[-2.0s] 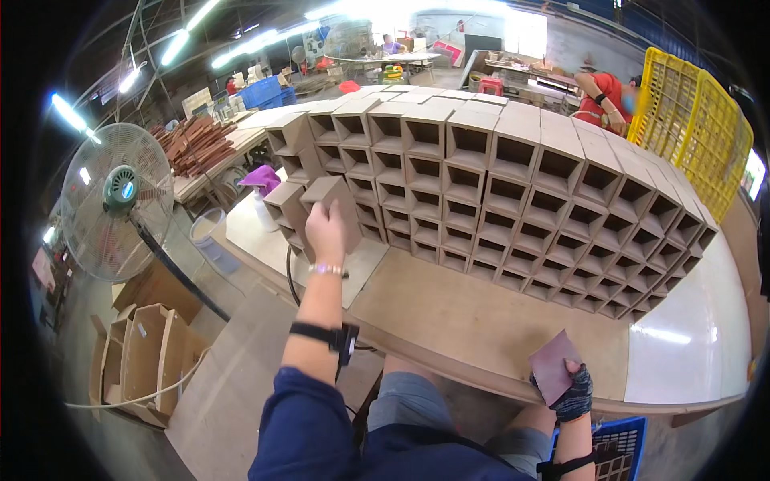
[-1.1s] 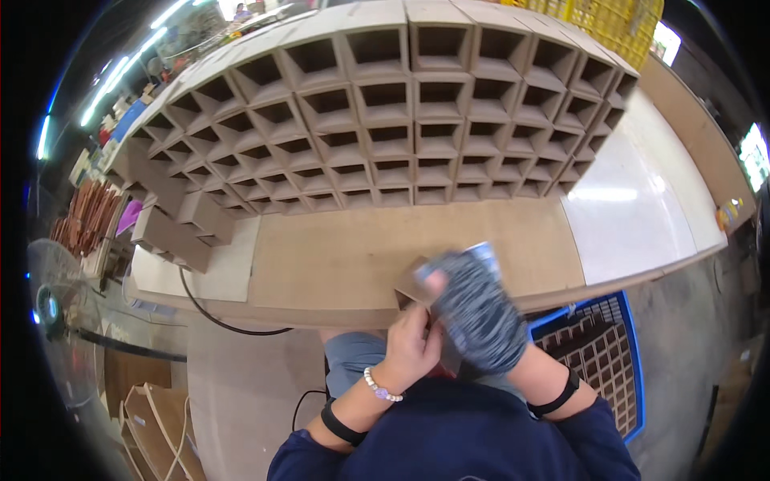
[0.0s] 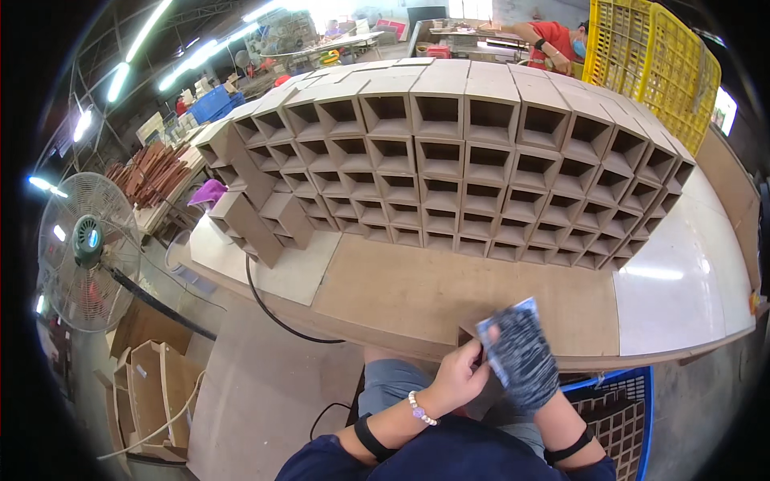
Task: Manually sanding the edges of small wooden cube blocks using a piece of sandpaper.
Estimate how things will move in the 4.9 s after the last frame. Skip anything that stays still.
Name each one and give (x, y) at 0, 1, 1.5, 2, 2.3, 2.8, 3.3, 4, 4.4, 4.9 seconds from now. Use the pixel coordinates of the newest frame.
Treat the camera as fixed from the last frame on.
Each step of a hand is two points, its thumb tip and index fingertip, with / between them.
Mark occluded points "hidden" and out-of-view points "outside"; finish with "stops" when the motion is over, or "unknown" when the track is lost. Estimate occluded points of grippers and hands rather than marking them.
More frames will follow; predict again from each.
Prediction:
sandpaper sheet: (508, 331) (511, 338) (544, 319) (529, 320) (522, 331) (547, 313) (535, 324) (514, 330) (530, 318) (511, 330)
hollow wooden cube block: (478, 327) (488, 320) (494, 325) (493, 320) (491, 321) (502, 328) (499, 327) (488, 328) (489, 323) (485, 317)
left hand: (494, 361)/(490, 348) (497, 363)/(491, 356) (495, 358)/(490, 351) (504, 356)/(502, 343) (506, 357)/(505, 342) (502, 361)/(498, 354) (503, 359)/(499, 352) (500, 359)/(501, 345) (495, 361)/(495, 347) (495, 362)/(491, 357)
right hand: (507, 341)/(500, 316) (491, 355)/(488, 333) (527, 322)/(530, 299) (511, 326)/(510, 300) (505, 345)/(503, 317) (537, 320)/(539, 296) (526, 321)/(524, 300) (510, 339)/(504, 312) (512, 335)/(511, 307) (488, 350)/(488, 325)

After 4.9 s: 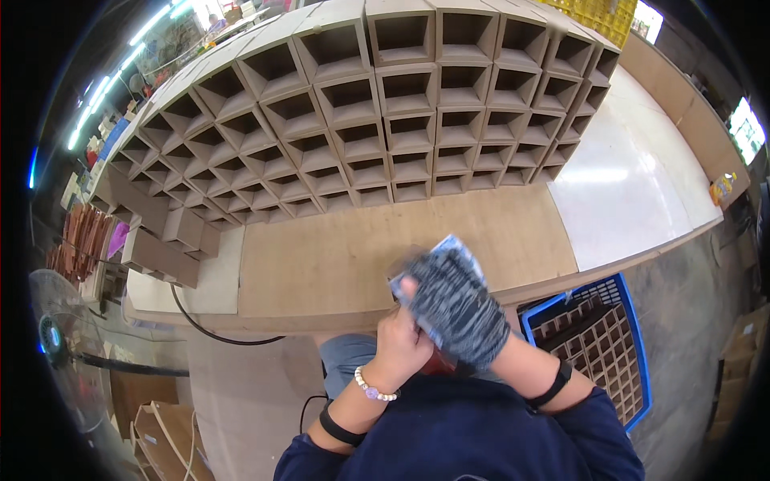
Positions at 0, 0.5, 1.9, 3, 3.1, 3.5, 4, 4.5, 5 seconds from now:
sandpaper sheet: (438, 279) (478, 246) (476, 250) (486, 255) (484, 259) (468, 262) (486, 251) (463, 280) (440, 296)
hollow wooden cube block: (407, 271) (427, 283) (425, 285) (412, 302) (410, 303) (428, 323) (425, 330) (406, 315) (400, 318)
left hand: (435, 316)/(428, 312) (439, 316)/(423, 278) (435, 318)/(431, 298) (406, 317)/(410, 295) (398, 309)/(406, 289) (388, 299)/(413, 299) (381, 294)/(409, 299) (362, 293)/(384, 289) (369, 301)/(390, 298)
right hand: (419, 308)/(409, 281) (470, 257)/(459, 228) (461, 265)/(454, 236) (477, 266)/(469, 241) (473, 273)/(462, 247) (447, 302)/(425, 280) (461, 278)/(443, 254) (451, 299)/(433, 270) (432, 333)/(412, 304)

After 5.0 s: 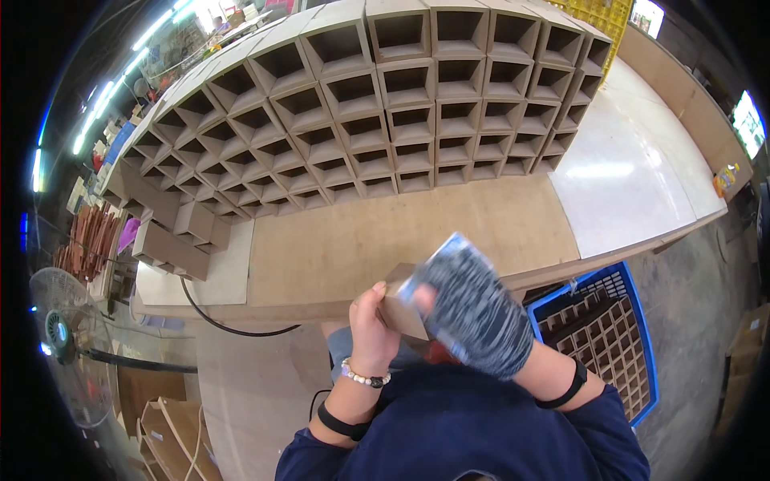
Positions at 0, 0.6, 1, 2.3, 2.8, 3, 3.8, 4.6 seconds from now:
sandpaper sheet: (443, 278) (487, 250) (476, 256) (450, 266) (452, 254) (461, 261) (475, 248) (494, 247)
hollow wooden cube block: (405, 303) (417, 292) (421, 298) (410, 297) (412, 298) (410, 293) (421, 313) (448, 288)
left hand: (375, 287)/(395, 284) (404, 304)/(407, 273) (409, 315)/(409, 284) (395, 305)/(406, 276) (403, 325)/(406, 298) (406, 325)/(408, 304) (412, 345)/(416, 332) (442, 336)/(443, 304)
right hand: (435, 314)/(415, 286) (483, 271)/(473, 227) (472, 263)/(460, 232) (444, 287)/(428, 255) (449, 288)/(427, 260) (454, 296)/(433, 268) (476, 262)/(457, 230) (492, 269)/(495, 232)

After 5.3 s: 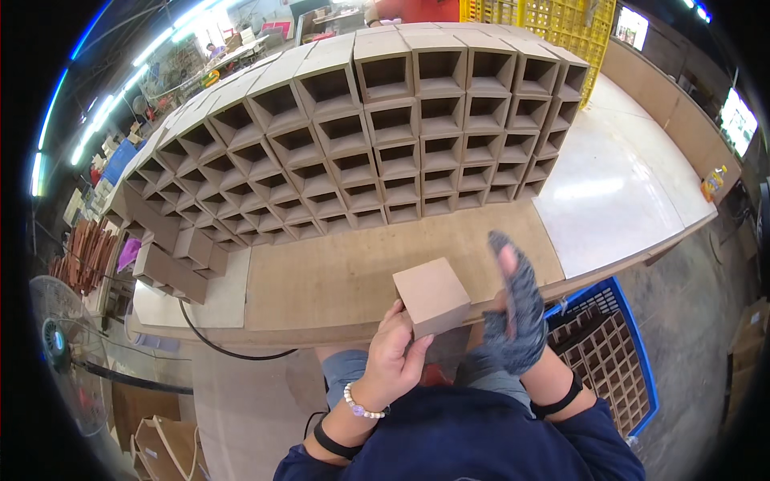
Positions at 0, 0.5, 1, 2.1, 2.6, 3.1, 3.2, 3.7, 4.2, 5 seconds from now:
sandpaper sheet: (503, 283) (511, 257) (437, 289) (454, 273) (433, 292) (463, 260) (450, 269) (427, 297) (461, 268) (459, 275)
hollow wooden cube block: (431, 297) (425, 277) (419, 262) (532, 225) stops
hollow wooden cube block: (195, 247) (195, 247) (195, 247) (366, 282) (392, 300) (404, 298) (402, 299) (396, 304) (410, 280) (410, 289)
left hand: (429, 335)/(429, 323) (420, 312)/(425, 295) (291, 260)/(287, 248) (382, 301)/(369, 312) (424, 324)/(412, 328) (423, 326)/(412, 332) (420, 324)/(409, 329) (425, 323)/(417, 304) (423, 309)/(418, 288) (431, 317)/(425, 305)
right hand: (493, 301)/(498, 249) (519, 282)/(507, 234) (455, 294)/(425, 274) (447, 288)/(435, 252) (415, 306)/(400, 286) (438, 275)/(434, 253) (430, 285)/(424, 260) (419, 313)/(404, 292) (453, 289)/(439, 247) (453, 284)/(435, 255)

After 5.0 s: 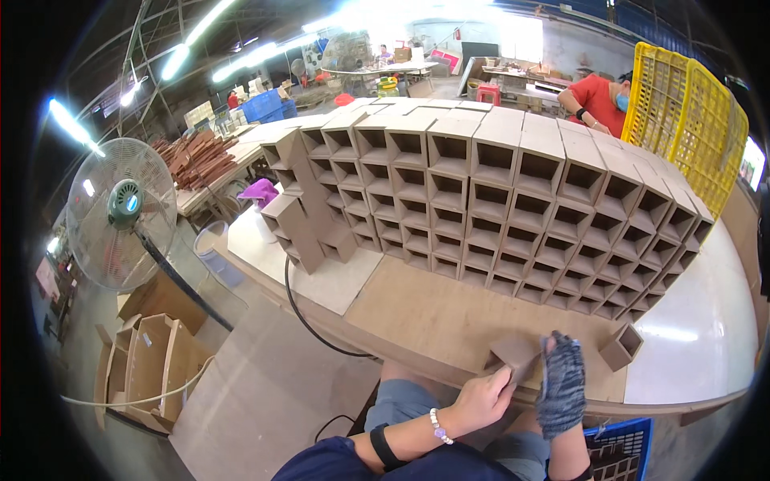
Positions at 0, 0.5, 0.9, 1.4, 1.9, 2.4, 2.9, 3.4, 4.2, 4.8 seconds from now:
sandpaper sheet: (552, 363) (524, 374) (523, 373) (538, 356) (552, 357) (554, 362) (535, 366) (522, 368) (522, 360) (540, 349)
left hand: (513, 388)/(515, 375) (516, 388)/(511, 381) (514, 387)/(508, 382) (509, 388)/(508, 375) (506, 386)/(497, 385) (511, 384)/(503, 380) (509, 386)/(505, 379) (508, 387)/(501, 383) stops
right hand: (543, 369)/(543, 339) (519, 378)/(518, 352) (517, 377)/(514, 354) (523, 369)/(523, 348) (537, 362)/(541, 337) (542, 368)/(545, 336) (523, 375)/(526, 343) (510, 377)/(511, 345) (510, 368)/(507, 345) (522, 355)/(522, 331)

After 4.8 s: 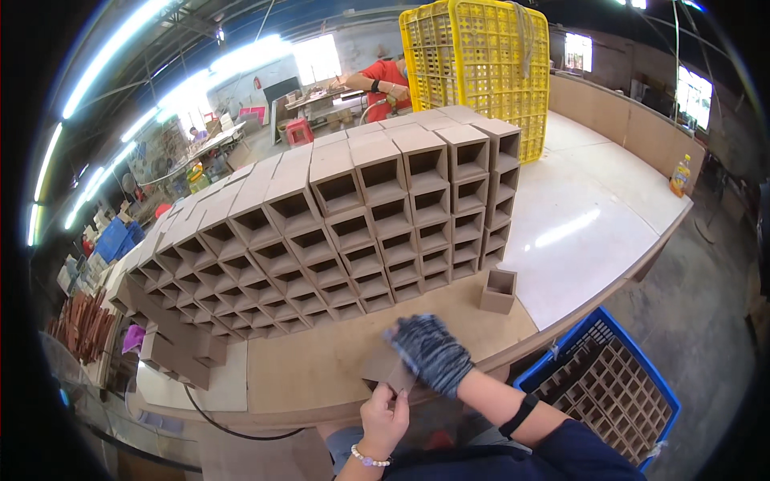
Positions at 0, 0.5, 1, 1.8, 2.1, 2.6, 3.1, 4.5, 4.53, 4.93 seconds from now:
sandpaper sheet: (415, 345) (426, 339) (422, 353) (434, 333) (441, 332) (403, 356) (441, 327) (415, 335) stops
left hand: (406, 394)/(400, 391) (407, 393)/(399, 397) (416, 388)/(407, 379) (416, 386)/(406, 374) (411, 390)/(397, 367) (405, 396)/(391, 371) (380, 384)/(379, 371) (404, 390)/(395, 361) stops
right hand: (401, 360)/(387, 341) (415, 353)/(399, 331) (412, 364)/(401, 347) (421, 343)/(407, 326) (431, 340)/(417, 323) (407, 379)/(388, 358) (446, 339)/(425, 310) (399, 365)/(386, 344) (403, 354)/(392, 333) (399, 357)/(388, 337)

